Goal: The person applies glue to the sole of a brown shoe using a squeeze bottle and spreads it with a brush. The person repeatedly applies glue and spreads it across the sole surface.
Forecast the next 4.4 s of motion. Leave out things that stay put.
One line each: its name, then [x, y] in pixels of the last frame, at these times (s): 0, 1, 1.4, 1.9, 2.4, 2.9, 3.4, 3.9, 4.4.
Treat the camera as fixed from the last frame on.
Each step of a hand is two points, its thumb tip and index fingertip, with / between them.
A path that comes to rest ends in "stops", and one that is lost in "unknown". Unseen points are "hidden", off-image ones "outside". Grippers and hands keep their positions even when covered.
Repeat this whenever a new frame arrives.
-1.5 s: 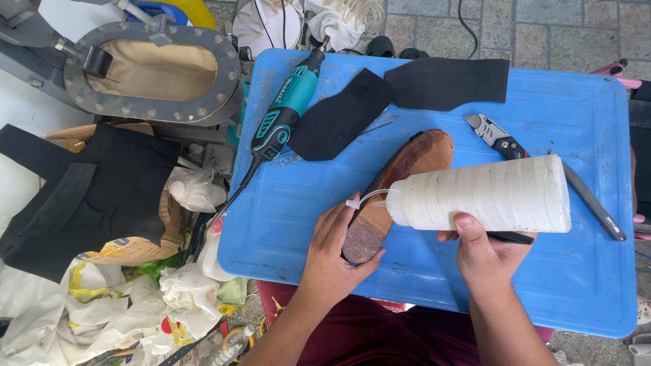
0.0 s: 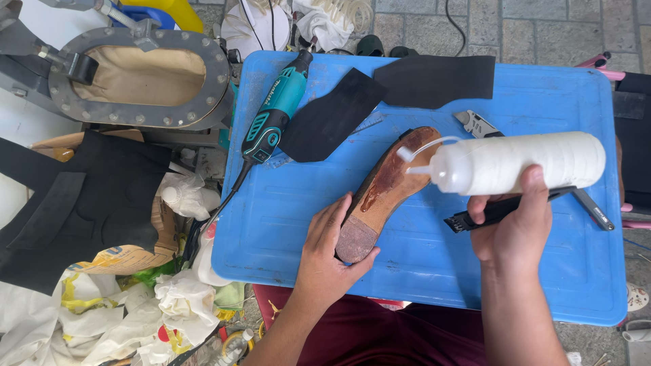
white glue squeeze bottle: [517, 165] [592, 94] stops
black glue brush: [506, 207] [558, 172] [468, 196] [453, 207] [434, 229] [443, 226] [443, 210] [436, 222] [431, 238]
left hand: [378, 251]/[348, 193] [379, 250]/[336, 189] [377, 252]/[357, 198] stops
right hand: [538, 166]/[504, 161] [605, 130]/[575, 123] [476, 201]/[469, 188] [428, 214]/[435, 199] [412, 223]/[425, 214] [422, 227]/[429, 214] [419, 206]/[431, 197] [412, 214]/[425, 207] [409, 231]/[419, 222]

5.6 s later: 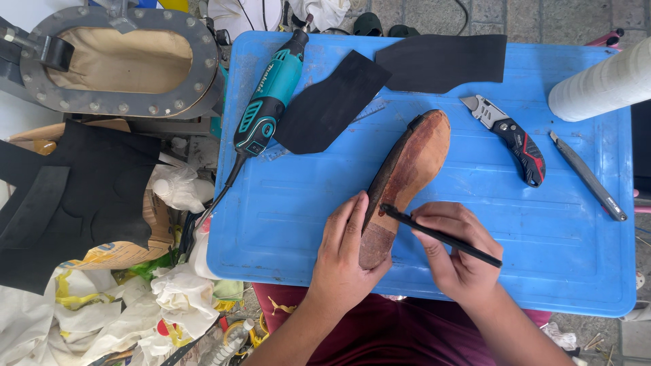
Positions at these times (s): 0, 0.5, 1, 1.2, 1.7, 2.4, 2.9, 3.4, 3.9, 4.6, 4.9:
black glue brush: [441, 236] [444, 236] [445, 233] [456, 218] [435, 234] [429, 244] [441, 238] [435, 237] [442, 236] [433, 238] [423, 245]
right hand: [417, 228]/[428, 220] [420, 229]/[427, 220] [420, 231]/[430, 221] [428, 223]/[436, 211] [409, 232]/[420, 222] [402, 238]/[413, 230] [415, 232]/[422, 225] [410, 227]/[416, 226] [414, 231]/[422, 223] [405, 234]/[417, 225] [397, 238]/[410, 227]

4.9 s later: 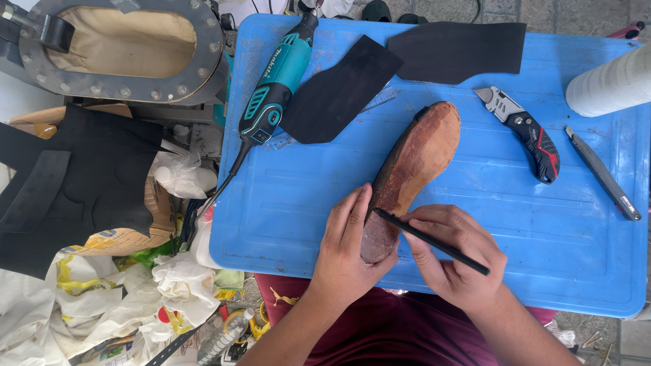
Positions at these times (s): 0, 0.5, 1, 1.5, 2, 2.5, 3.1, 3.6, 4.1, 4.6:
black glue brush: [431, 241] [445, 240] [455, 226] [456, 220] [459, 214] [460, 214] [464, 208] [467, 226] [458, 199] [442, 204]
right hand: [404, 233]/[418, 223] [422, 221]/[426, 220] [428, 221]/[429, 219] [433, 223]/[431, 220] [434, 210]/[436, 208] [431, 212]/[434, 210] [439, 205]/[437, 203] [439, 226]/[438, 221] [448, 198]/[442, 190] [438, 201]/[448, 191]

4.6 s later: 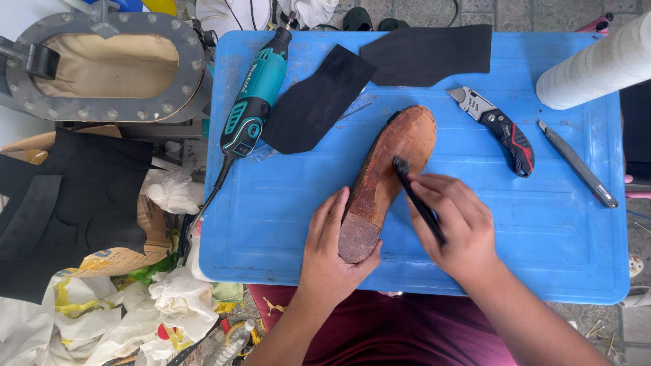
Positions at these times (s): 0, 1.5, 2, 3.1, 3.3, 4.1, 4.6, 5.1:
brown shoe: [384, 180] [393, 184] [392, 184] [389, 182] [389, 182] [399, 228] [416, 206] [421, 210]
white glue squeeze bottle: [602, 65] [602, 65] [602, 65] [602, 65] [602, 65] [602, 65] [602, 65] [613, 50]
black glue brush: [420, 201] [468, 162] [446, 176] [418, 239] [418, 242] [612, 189] [546, 133] [563, 94]
left hand: [379, 244]/[344, 188] [379, 246]/[353, 192] [379, 246]/[352, 192] [380, 247]/[350, 189] [379, 247]/[349, 190] [347, 216]/[354, 162] [366, 185]/[379, 130] [373, 200]/[379, 141]
right hand: [416, 199]/[425, 188] [470, 170]/[472, 169] [452, 185]/[432, 161] [420, 256]/[386, 234] [422, 255]/[383, 224] [635, 180]/[642, 174] outside/[575, 56] [650, 59]/[589, 35]

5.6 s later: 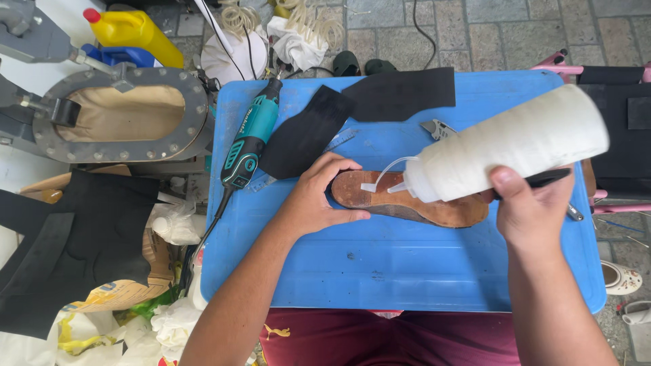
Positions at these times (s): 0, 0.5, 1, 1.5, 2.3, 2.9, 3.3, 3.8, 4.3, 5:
white glue squeeze bottle: [506, 145] [469, 156] [468, 152] [468, 157] [517, 145] [573, 62] [572, 76] [523, 90] stops
black glue brush: [539, 181] [498, 188] [496, 186] [497, 190] [539, 182] [540, 112] [517, 135] [435, 183] [405, 213] [408, 226]
right hand: [498, 168]/[510, 146] [455, 179]/[478, 156] [454, 176]/[473, 156] [451, 180]/[470, 158] [509, 157]/[516, 146] [594, 83]/[515, 82] [581, 94]/[509, 90] [430, 187]/[420, 175] [394, 217]/[392, 198] [396, 229]/[395, 212]

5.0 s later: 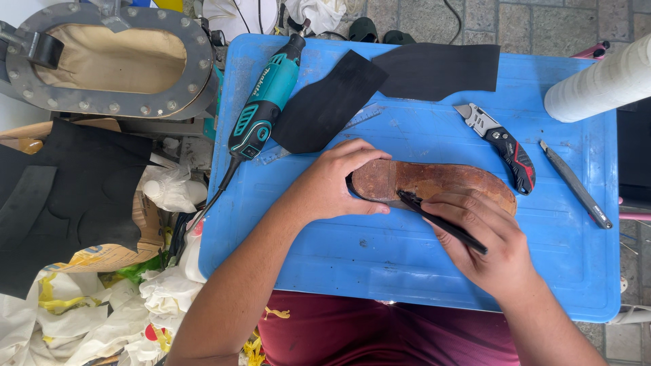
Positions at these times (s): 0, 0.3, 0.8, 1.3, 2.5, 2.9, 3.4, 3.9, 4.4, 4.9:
brown shoe: [432, 186] [432, 185] [431, 187] [427, 193] [425, 214] [424, 215] [426, 214] [427, 215] [427, 212] [424, 210]
black glue brush: [442, 222] [447, 209] [442, 223] [460, 214] [458, 213] [455, 209] [449, 208] [469, 202] [474, 199] [620, 196]
left hand: [387, 216]/[390, 159] [387, 215]/[389, 159] [386, 216]/[389, 160] [381, 220]/[389, 162] [379, 222]/[390, 162] [378, 222]/[389, 163] [379, 221]/[392, 160] [378, 221]/[391, 162] [379, 214]/[382, 152] [384, 183]/[396, 132]
right hand: [427, 223]/[430, 204] [429, 206]/[434, 196] [431, 221]/[430, 209] [441, 214]/[440, 209] [439, 222]/[434, 211] [440, 215]/[432, 208] [444, 214]/[430, 205] [458, 206]/[448, 202] [462, 208]/[451, 201] [609, 203]/[625, 197]

